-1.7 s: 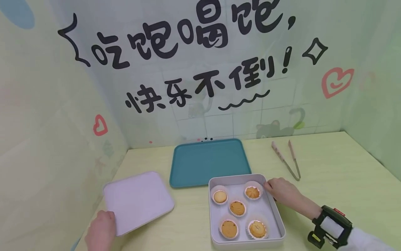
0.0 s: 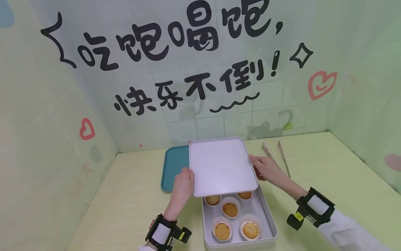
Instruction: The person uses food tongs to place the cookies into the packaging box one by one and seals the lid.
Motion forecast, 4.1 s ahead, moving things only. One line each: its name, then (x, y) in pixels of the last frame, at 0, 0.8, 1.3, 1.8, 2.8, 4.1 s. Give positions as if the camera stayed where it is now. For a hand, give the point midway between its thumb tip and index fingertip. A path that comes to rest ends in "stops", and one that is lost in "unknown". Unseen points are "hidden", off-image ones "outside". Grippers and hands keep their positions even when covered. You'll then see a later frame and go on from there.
white square box lid: (222, 167) (222, 155) (230, 170) (232, 177) (237, 207) hidden
left hand: (189, 171) (192, 165) (194, 165) (197, 172) (203, 200) unknown
right hand: (246, 162) (251, 161) (252, 157) (249, 161) (249, 187) unknown

